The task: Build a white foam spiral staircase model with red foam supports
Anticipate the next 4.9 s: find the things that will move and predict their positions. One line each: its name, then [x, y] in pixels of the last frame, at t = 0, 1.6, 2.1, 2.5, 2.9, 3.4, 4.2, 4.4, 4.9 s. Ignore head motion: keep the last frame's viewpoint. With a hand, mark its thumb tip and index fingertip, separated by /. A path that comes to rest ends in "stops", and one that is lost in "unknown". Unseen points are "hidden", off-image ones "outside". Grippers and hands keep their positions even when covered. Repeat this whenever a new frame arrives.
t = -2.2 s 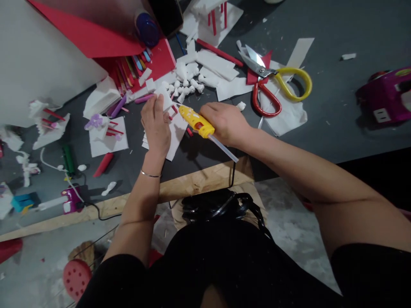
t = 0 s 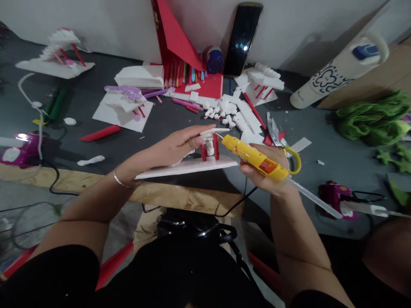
yellow hot glue gun: [258, 160] [262, 149] [260, 151] [257, 150] [260, 145] [256, 141] [249, 140] stops
white foam staircase model with red supports: [202, 154] [203, 151] [204, 152] [204, 151] [198, 143] [185, 132] stops
left hand: [209, 142]/[216, 128] [209, 140]/[219, 121] [209, 137]/[220, 122] [210, 137]/[219, 127] [204, 128]/[217, 115] [188, 128]/[199, 120] [197, 136]/[200, 121] [197, 136]/[201, 120] [199, 137]/[196, 113]
right hand: [236, 169]/[249, 170] [237, 157]/[232, 158] [223, 162]/[235, 159] [222, 161]/[234, 159] [226, 160]/[239, 152] [230, 151]/[236, 144] [225, 150]/[231, 146] stops

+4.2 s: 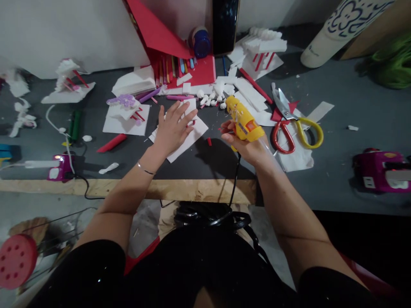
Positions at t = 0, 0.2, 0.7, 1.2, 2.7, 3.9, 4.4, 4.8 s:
yellow hot glue gun: [243, 121] [243, 121] [242, 121] hidden [270, 111] [225, 139] [224, 144] [224, 144]
white foam staircase model with red supports: [184, 127] [185, 127] [185, 127] [185, 124] [184, 126] [177, 121] [181, 118] [181, 117]
left hand: [195, 128]/[196, 112] [194, 129]/[196, 111] [197, 129]/[190, 105] [191, 125]/[187, 101] [185, 143]/[181, 129] [178, 136]/[174, 123] [183, 122]/[184, 110] [181, 121]/[185, 109]

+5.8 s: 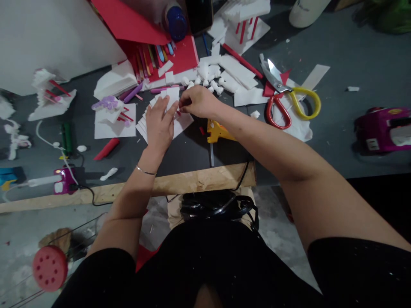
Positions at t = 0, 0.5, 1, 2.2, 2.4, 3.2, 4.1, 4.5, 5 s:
white foam staircase model with red supports: [168, 112] [168, 112] [168, 112] [166, 111] [164, 100] [161, 79] [161, 83] [155, 88] [162, 99]
left hand: [175, 117]/[178, 104] [174, 119]/[178, 104] [179, 117]/[173, 101] [158, 129]/[143, 118] [137, 116]/[125, 105] [154, 98]/[158, 94] [151, 104]/[148, 93] [148, 106]/[144, 98] [158, 109]/[160, 100]
right hand: [181, 111]/[178, 110] [186, 106]/[182, 105] [203, 113]/[194, 110] [191, 114]/[192, 114] [188, 105]/[199, 107] [200, 72]/[204, 86] [192, 72]/[198, 68] [224, 75]/[221, 67] [170, 76]/[158, 79]

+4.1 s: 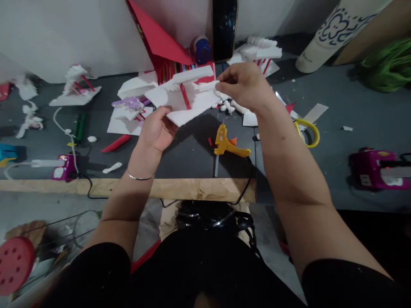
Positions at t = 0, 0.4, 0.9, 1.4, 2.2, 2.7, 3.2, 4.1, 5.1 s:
white foam staircase model with red supports: [185, 93] [179, 96] [185, 106] [186, 111] [184, 112] [184, 112] [181, 124] [187, 126] [181, 143]
left hand: [172, 109]/[171, 100] [168, 110]/[167, 103] [178, 114]/[181, 107] [181, 118]/[180, 114] [180, 119]/[178, 115] [180, 119]/[180, 114] [188, 139]/[186, 128] [190, 140]/[173, 109] [180, 152]/[166, 128]
right hand: [213, 89]/[219, 87] [238, 96]/[237, 90] [198, 89]/[186, 90] [201, 101]/[191, 95] [201, 109]/[189, 94] [203, 100]/[192, 99] [207, 126]/[193, 124] [212, 130]/[196, 126] [205, 148]/[189, 146]

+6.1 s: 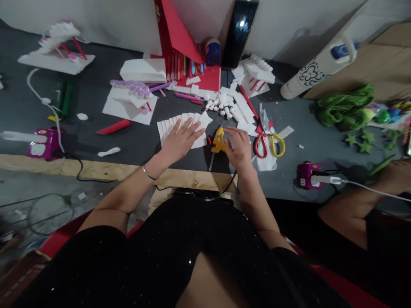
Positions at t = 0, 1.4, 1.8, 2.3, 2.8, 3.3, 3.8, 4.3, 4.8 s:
yellow hot glue gun: [219, 142] [225, 139] [249, 139] [259, 142] [238, 139] [235, 139] [223, 142] [224, 145] [224, 145]
short red foam piece: [209, 140] [209, 140] [210, 140] [211, 139] [213, 138] [217, 160] [213, 161] [207, 154] [227, 132]
left hand: [190, 142]/[203, 130] [196, 140]/[201, 132] [211, 141]/[212, 145] [220, 147]/[219, 150] [215, 141]/[214, 140] [216, 163]/[220, 163] [213, 162]/[215, 161] [207, 156]/[209, 154] [188, 142]/[180, 152]
right hand: [227, 140]/[220, 132] [227, 148]/[226, 138] [242, 147]/[238, 144] [244, 146]/[243, 147] [229, 144]/[229, 144] [230, 148]/[231, 146] [227, 153]/[229, 140] [210, 155]/[209, 157] [231, 128]/[227, 137]

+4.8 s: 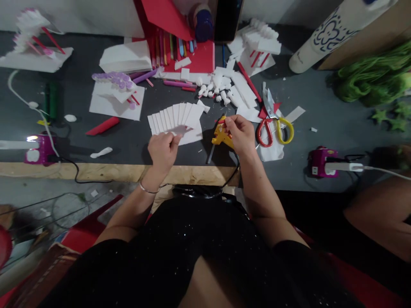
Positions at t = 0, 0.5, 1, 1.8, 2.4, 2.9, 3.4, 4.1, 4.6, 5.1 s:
short red foam piece: [223, 121] [212, 125] [210, 125] [190, 105] [175, 134] [181, 136] [192, 133] [195, 137] [199, 139] [206, 141]
scissors with red and yellow handles: [272, 120] [272, 120] [272, 120] [270, 117] [275, 117] [292, 113] [233, 141] [223, 148] [225, 150] [229, 150]
left hand: [180, 136]/[174, 148] [211, 127]/[210, 121] [211, 128]/[209, 126] [190, 108]/[190, 106] [177, 137]/[177, 136] [183, 138]/[182, 138] [193, 133]/[191, 135] [203, 141]/[201, 141] [208, 143]/[202, 145] [214, 142]/[208, 144]
right hand: [226, 117]/[224, 127] [214, 123]/[212, 124] [212, 125]/[209, 125] [267, 126]/[273, 119] [268, 134]/[283, 122] [268, 128]/[287, 113] [221, 153]/[230, 135] [213, 159]/[217, 141] [214, 164]/[220, 148] [218, 164]/[224, 148]

